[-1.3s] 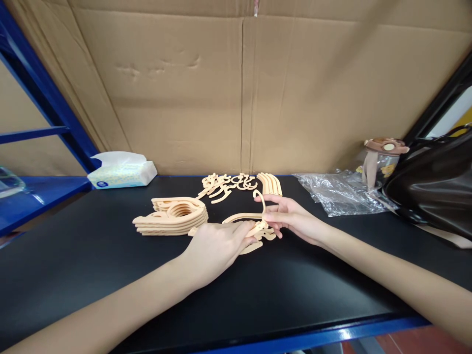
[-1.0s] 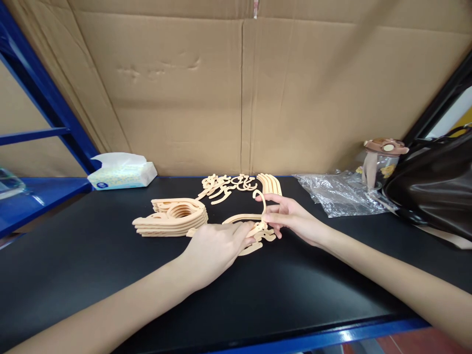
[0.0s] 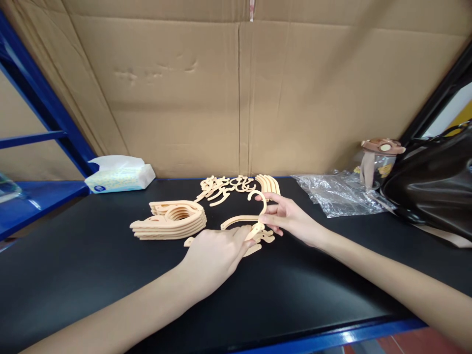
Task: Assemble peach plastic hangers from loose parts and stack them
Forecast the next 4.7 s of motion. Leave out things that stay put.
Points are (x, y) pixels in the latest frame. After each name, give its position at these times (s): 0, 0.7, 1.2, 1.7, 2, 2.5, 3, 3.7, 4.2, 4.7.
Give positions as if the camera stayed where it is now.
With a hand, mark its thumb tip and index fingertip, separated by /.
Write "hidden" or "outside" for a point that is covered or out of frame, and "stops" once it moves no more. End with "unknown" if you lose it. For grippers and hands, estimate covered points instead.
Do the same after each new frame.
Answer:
peach plastic hanger body with hook: (259, 225) (260, 225) (259, 226) (260, 227) (259, 227) (252, 227) (243, 218) (235, 213) (244, 218) (245, 220)
curved peach hanger arm: (239, 218) (239, 218) (239, 218) (239, 218) (239, 218) (261, 219) (257, 220) (259, 218) (259, 221) (260, 224)
left hand: (251, 237)/(245, 236) (251, 238)/(246, 244) (250, 239)/(247, 240) (250, 239)/(246, 247) (251, 238)/(244, 247) (258, 235)/(249, 243) (252, 223)/(250, 230) (243, 213)/(246, 202) (253, 220)/(256, 215) (253, 222)/(256, 216)
right hand: (259, 219)/(255, 200) (261, 214)/(266, 217) (262, 218)/(266, 219) (264, 218)/(265, 220) (262, 219)/(264, 222) (263, 209)/(256, 216) (260, 221)/(259, 220) (260, 219)/(274, 224) (258, 224)/(268, 224) (259, 230)/(269, 225)

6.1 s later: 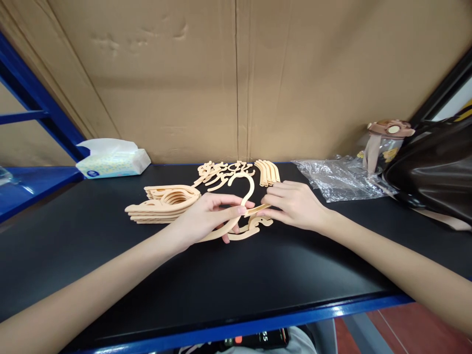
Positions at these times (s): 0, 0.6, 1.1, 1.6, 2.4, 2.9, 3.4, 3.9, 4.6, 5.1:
peach plastic hanger body with hook: (241, 207) (241, 207) (243, 212) (243, 211) (264, 207) (262, 199) (264, 192) (260, 194) (256, 194) (259, 190)
curved peach hanger arm: (259, 207) (260, 213) (267, 214) (266, 191) (255, 175) (251, 186) (256, 184) (254, 187) (250, 189) (268, 178)
peach hanger end clip: (248, 225) (248, 225) (248, 225) (248, 225) (248, 225) (248, 225) (253, 223) (254, 233) (253, 227) (244, 206)
left hand: (251, 210)/(255, 208) (248, 210)/(254, 209) (247, 219)/(240, 224) (246, 216)/(239, 221) (245, 213)/(247, 205) (238, 202)/(238, 193) (255, 233)/(263, 219) (256, 250)/(254, 238) (246, 228)/(259, 220) (234, 208)/(237, 214)
right hand: (258, 213)/(268, 207) (258, 217)/(272, 221) (257, 220)/(273, 218) (258, 210)/(252, 196) (277, 193)/(269, 194) (259, 216)/(263, 207) (262, 206)/(274, 208) (261, 209)/(266, 208) (264, 199)/(258, 195) (266, 196)/(262, 192)

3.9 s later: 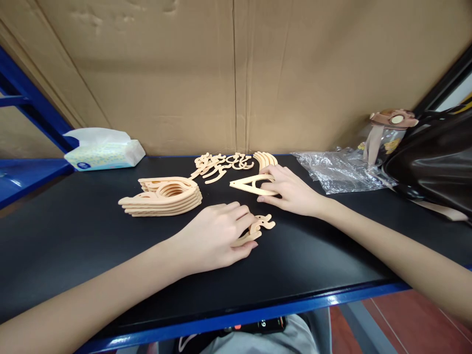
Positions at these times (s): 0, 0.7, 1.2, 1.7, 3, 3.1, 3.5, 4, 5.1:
peach plastic hanger body with hook: (258, 186) (255, 185) (258, 181) (266, 179) (267, 188) (266, 188) (264, 193) (271, 195) (271, 195)
curved peach hanger arm: (252, 178) (248, 180) (268, 168) (292, 153) (317, 183) (317, 183) (317, 179) (308, 166) hidden
peach hanger end clip: (252, 225) (252, 219) (242, 198) (232, 189) (232, 200) (232, 200) hidden hidden (249, 191)
left hand: (254, 242)/(252, 230) (244, 221)/(258, 212) (232, 200)/(235, 206) (231, 190)/(225, 204) (238, 205)/(225, 211) (237, 207)/(225, 211) (238, 205)/(223, 209) (242, 219)/(230, 224) (249, 216)/(246, 211)
right hand: (260, 201)/(265, 200) (263, 190)/(257, 187) (265, 187)/(261, 184) (266, 187)/(265, 183) (256, 202)/(252, 198) (256, 203)/(254, 201) (257, 203)/(260, 205) (260, 200)/(256, 190) (273, 175)/(261, 161)

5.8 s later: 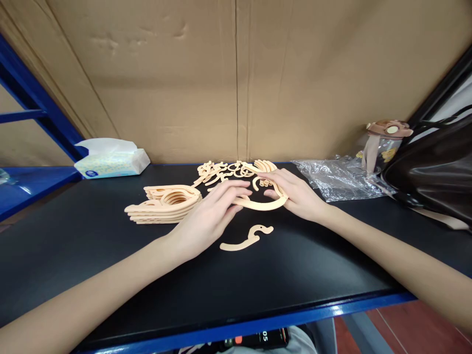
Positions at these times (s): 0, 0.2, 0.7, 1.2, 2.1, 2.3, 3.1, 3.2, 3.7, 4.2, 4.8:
peach plastic hanger body with hook: (268, 200) (261, 199) (248, 213) (242, 216) (228, 233) (228, 233) (235, 229) (235, 227) (241, 207) stops
curved peach hanger arm: hidden (252, 176) (261, 207) (262, 218) (241, 267) (241, 266) (250, 249) (252, 241) (251, 207) stops
peach hanger end clip: (242, 197) (240, 189) (236, 188) (236, 184) (241, 206) (240, 207) hidden hidden hidden hidden hidden
peach hanger end clip: (249, 239) (249, 239) (249, 239) (249, 239) (265, 208) (265, 208) (269, 200) (269, 200) (262, 199) stops
left hand: (240, 206)/(253, 199) (240, 200)/(241, 181) (231, 191)/(233, 208) (232, 201)/(230, 200) (231, 212)/(230, 209) (228, 211)/(228, 209) (251, 261)/(246, 250) (253, 249)/(245, 245) (250, 213)/(242, 218) (248, 212)/(242, 219) (248, 214)/(247, 221)
right hand: (265, 194)/(256, 176) (262, 202)/(250, 184) (256, 211)/(246, 191) (266, 205)/(263, 180) (263, 212)/(266, 208) (264, 214)/(269, 212) (272, 204)/(277, 204) (272, 205)/(276, 204) (266, 201)/(268, 209) (259, 204)/(271, 212) (259, 202)/(269, 212)

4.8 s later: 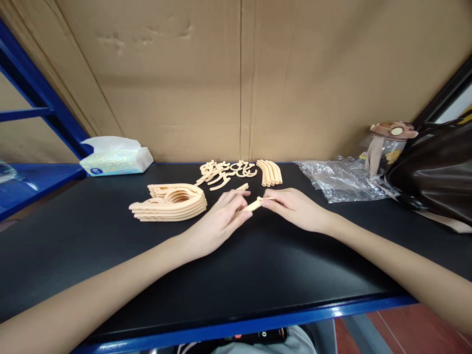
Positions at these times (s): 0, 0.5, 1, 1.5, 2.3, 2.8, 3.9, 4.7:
peach plastic hanger body with hook: (243, 206) (243, 205) (245, 214) (246, 216) (242, 217) (252, 214) (258, 212) (173, 190)
curved peach hanger arm: (251, 206) (251, 207) (254, 217) (257, 226) (246, 228) (264, 215) (262, 225) (173, 201)
peach hanger end clip: (264, 200) (264, 202) (276, 211) (258, 209) (271, 224) (260, 197) (236, 218) hidden
left hand: (251, 212)/(249, 220) (250, 213)/(248, 221) (254, 222)/(249, 228) (261, 234)/(252, 220) (257, 235)/(245, 199) (229, 210)/(252, 196) (252, 235)/(255, 193) (175, 199)/(177, 179)
right hand: (262, 202)/(272, 211) (262, 204)/(274, 211) (267, 215)/(278, 217) (270, 214)/(261, 225) (272, 231)/(262, 226) (272, 203)/(265, 200) (264, 206)/(273, 215) (260, 204)/(259, 210)

